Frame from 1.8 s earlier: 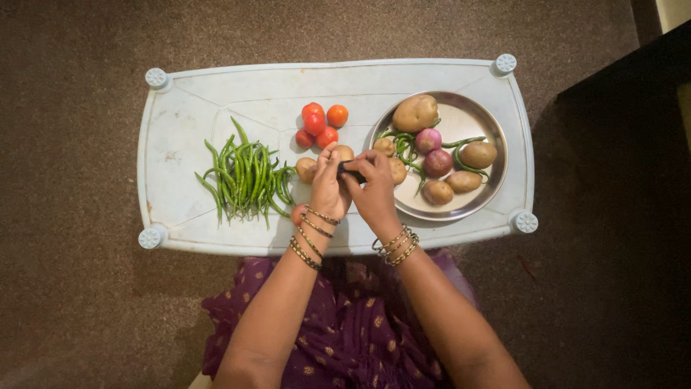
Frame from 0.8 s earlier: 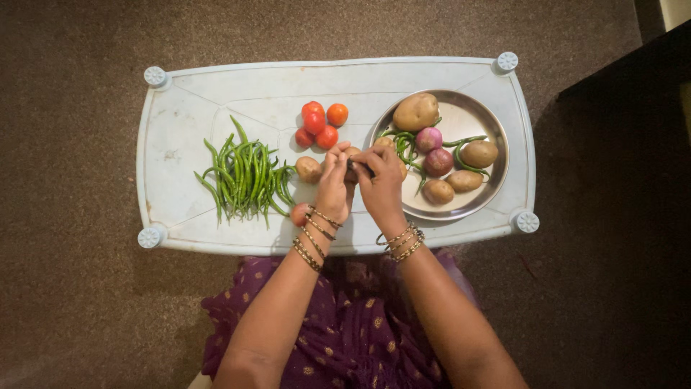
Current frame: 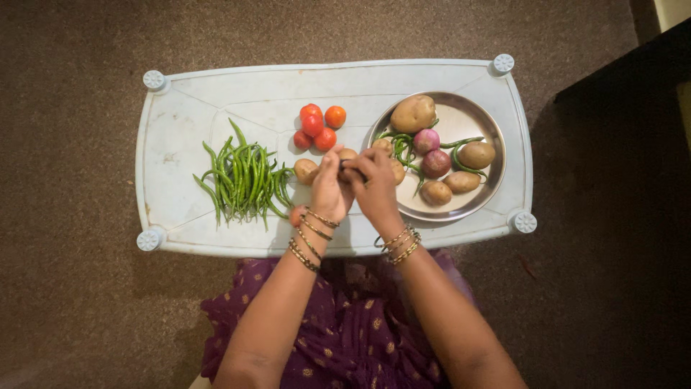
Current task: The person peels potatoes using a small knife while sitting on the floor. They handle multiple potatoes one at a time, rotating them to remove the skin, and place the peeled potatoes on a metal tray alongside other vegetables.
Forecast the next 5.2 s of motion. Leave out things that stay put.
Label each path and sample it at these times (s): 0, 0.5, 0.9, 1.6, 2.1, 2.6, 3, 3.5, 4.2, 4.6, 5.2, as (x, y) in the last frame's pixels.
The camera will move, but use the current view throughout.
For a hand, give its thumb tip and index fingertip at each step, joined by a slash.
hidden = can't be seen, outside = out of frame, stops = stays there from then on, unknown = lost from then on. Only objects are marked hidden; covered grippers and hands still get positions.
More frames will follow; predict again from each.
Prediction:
small black scrubbing cloth: (347, 171) (346, 173) (370, 153) (352, 171) (376, 154) (347, 165) (356, 151) (356, 152) (354, 153) (344, 162) (366, 153)
round brown potato: (347, 161) (347, 161) (359, 170) (341, 158) (363, 168) (345, 159) (348, 167) (346, 167) (351, 172) (356, 174) (362, 175)
left hand: (330, 155)/(342, 146) (328, 152)/(343, 146) (368, 174)/(357, 151) (334, 154)/(338, 142) (355, 165)/(361, 150) (328, 156)/(348, 149) (352, 161)/(350, 150) (345, 158)/(344, 150) (341, 158)/(354, 148) (320, 153)/(348, 144) (362, 169)/(363, 156)
right hand: (348, 171)/(350, 165) (346, 173)/(346, 164) (373, 156)/(372, 151) (352, 172)/(353, 166) (378, 155)/(376, 152) (343, 176)/(342, 170) (364, 157)/(361, 152) (359, 162)/(359, 155) (357, 165)/(354, 154) (340, 176)/(338, 161) (375, 153)/(374, 157)

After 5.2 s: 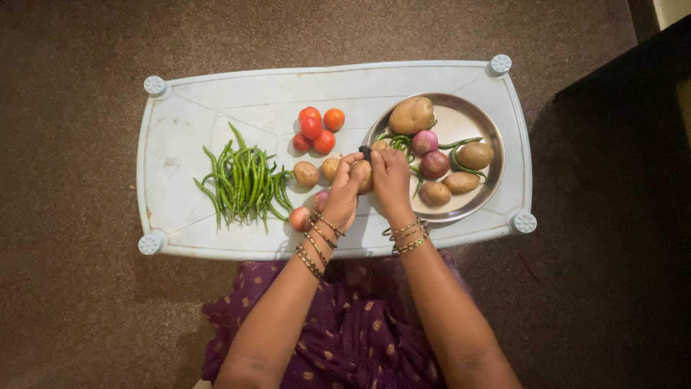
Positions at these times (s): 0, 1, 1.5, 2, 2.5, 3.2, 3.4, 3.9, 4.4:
small black scrubbing cloth: (365, 152) (366, 152) (340, 167) (345, 159) (354, 153) (357, 153) (365, 155) (347, 153) (362, 157)
round brown potato: (362, 175) (362, 172) (340, 160) (347, 175) (350, 171) (351, 168) (351, 164) (348, 170) (341, 166)
left hand: (361, 169)/(362, 156) (351, 162)/(356, 151) (328, 154)/(332, 142) (329, 155)/(349, 151) (342, 158)/(342, 147) (355, 163)/(352, 150) (340, 160)/(345, 149) (338, 160)/(350, 152) (319, 161)/(332, 150)
right hand: (374, 153)/(374, 156) (376, 158)/(370, 149) (340, 179)/(339, 174) (354, 169)/(350, 158) (361, 160)/(359, 155) (366, 162)/(364, 155) (368, 160)/(370, 154) (356, 163)/(354, 157) (359, 161)/(361, 161)

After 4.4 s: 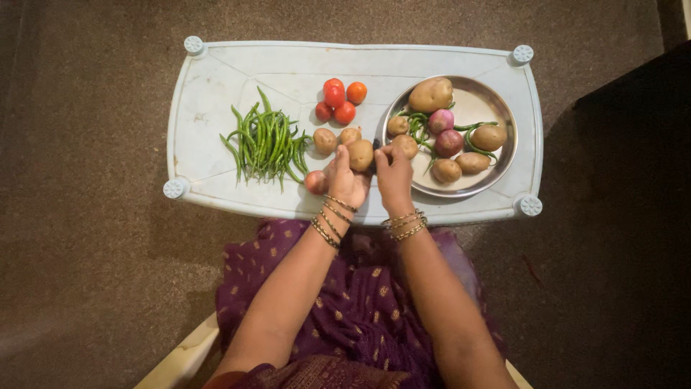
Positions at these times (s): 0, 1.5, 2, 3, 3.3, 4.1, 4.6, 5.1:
small black scrubbing cloth: (380, 148) (429, 135) (428, 135) (430, 135) (433, 135) (528, 141) (525, 138) (511, 135)
round brown potato: (360, 155) (323, 154) (325, 156) (336, 157) stops
small pink onion: (335, 175) (335, 175) (335, 175) (352, 197) (347, 194) (332, 186) stops
left hand: (339, 147)/(352, 140) (326, 167)/(317, 144) (324, 161)/(316, 146) (346, 161)/(336, 152) (354, 197)/(355, 194) (396, 199)/(396, 181) (470, 189)/(473, 176) (453, 175)/(455, 150)
right hand: (377, 151)/(378, 151) (439, 129)/(441, 129) (436, 129)/(439, 129) (439, 129)/(443, 128) (443, 129)/(448, 128) (545, 142)/(551, 142) (540, 139)/(544, 141) (525, 137)/(533, 136)

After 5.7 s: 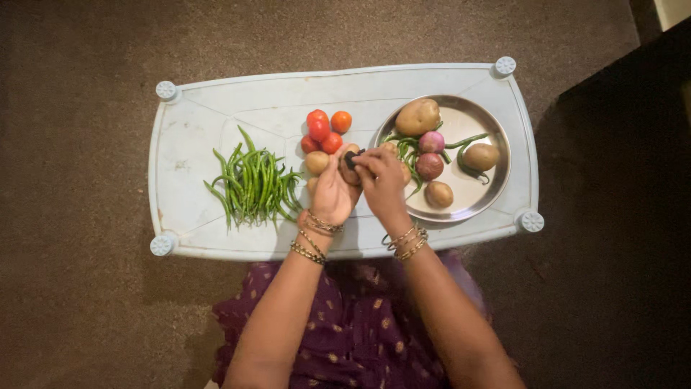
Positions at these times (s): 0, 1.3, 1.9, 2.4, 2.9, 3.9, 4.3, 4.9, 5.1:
small black scrubbing cloth: (353, 159) (330, 172) (360, 146) (332, 167) (348, 155) (331, 171) (352, 150) (340, 158) (366, 154)
oblong brown potato: (350, 164) (328, 154) (350, 169) (326, 152) (344, 173) (325, 155) (344, 171) (331, 159) (349, 157)
left hand: (330, 158)/(347, 144) (321, 152)/(330, 141) (349, 161)/(358, 147) (324, 152)/(329, 139) (336, 156)/(351, 147) (312, 152)/(327, 141) (341, 156)/(348, 146) (326, 152)/(332, 139) (337, 152)/(346, 140)
right hand: (358, 167)/(356, 159) (334, 184)/(331, 176) (368, 154)/(365, 147) (338, 175)/(338, 168) (353, 162)/(351, 155) (338, 180)/(333, 173) (362, 159)/(358, 151) (345, 167)/(346, 158) (347, 163)/(360, 144)

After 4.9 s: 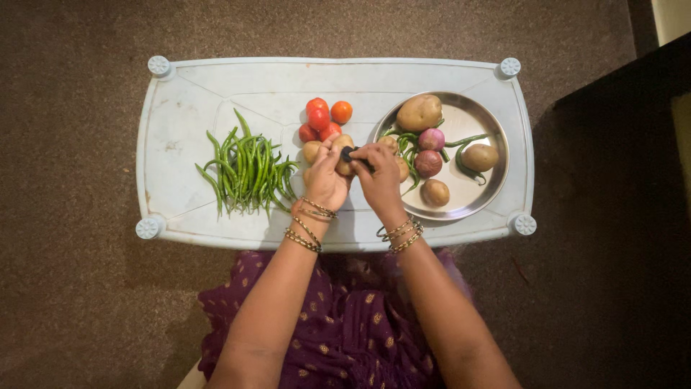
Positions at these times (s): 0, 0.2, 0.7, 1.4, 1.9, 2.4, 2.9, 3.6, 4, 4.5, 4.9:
small black scrubbing cloth: (349, 155) (375, 152) (400, 136) (381, 146) (372, 151) (344, 157) (355, 149) (357, 152) (346, 163) (376, 143) (337, 165)
oblong brown potato: (343, 155) (363, 153) (385, 139) (367, 148) (353, 164) (339, 150) (352, 169) (347, 167) (347, 150) (364, 168) (338, 148)
left hand: (333, 147)/(340, 135) (345, 148)/(353, 136) (423, 242)/(417, 196) (334, 148)/(338, 136) (342, 149)/(348, 138) (322, 140)/(335, 131) (340, 147)/(355, 140) (342, 151)/(346, 141) (335, 149)/(342, 136) (361, 159)/(365, 144) (326, 147)/(331, 134)
right hand: (353, 164)/(355, 155) (355, 160)/(369, 141) (389, 137)/(396, 128) (358, 154)/(374, 137) (374, 151)/(376, 144) (347, 172)/(344, 165) (359, 168)/(353, 156) (356, 163)/(359, 153) (348, 175)/(345, 167) (377, 151)/(377, 143) (340, 180)/(337, 172)

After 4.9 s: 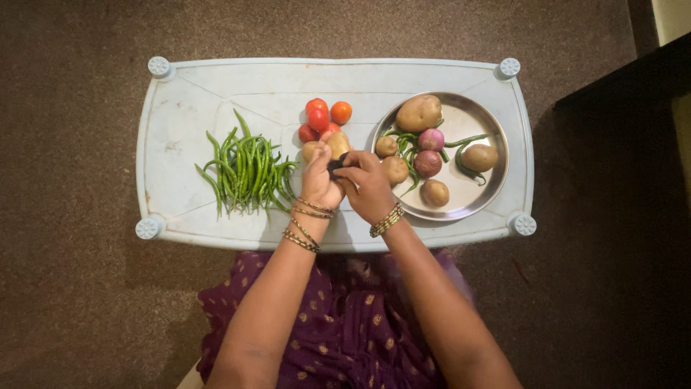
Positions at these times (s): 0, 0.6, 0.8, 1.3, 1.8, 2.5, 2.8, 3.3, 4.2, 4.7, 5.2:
small black scrubbing cloth: (337, 164) (370, 145) (370, 146) (337, 164) (371, 145) (344, 159) (342, 162) (374, 142) (351, 152) (377, 145) (336, 164)
oblong brown potato: (338, 148) (361, 164) (358, 164) (336, 149) (362, 166) (340, 148) (342, 149) (365, 164) (350, 150) (363, 165) (336, 147)
left hand: (326, 146)/(331, 134) (351, 154)/(361, 141) (349, 153)/(358, 140) (327, 144)/(333, 132) (365, 160)/(367, 144) (330, 146)/(339, 138) (331, 147)/(348, 143) (368, 163)/(371, 146) (335, 147)/(352, 137) (362, 161)/(369, 144) (323, 145)/(341, 138)
right hand: (340, 180)/(337, 172) (376, 152)/(375, 143) (373, 154)/(373, 143) (339, 179)/(336, 171) (376, 152)/(375, 143) (346, 170)/(346, 164) (344, 177)/(340, 170) (377, 150)/(378, 141) (353, 167)/(350, 157) (373, 150)/(379, 145) (337, 180)/(335, 172)

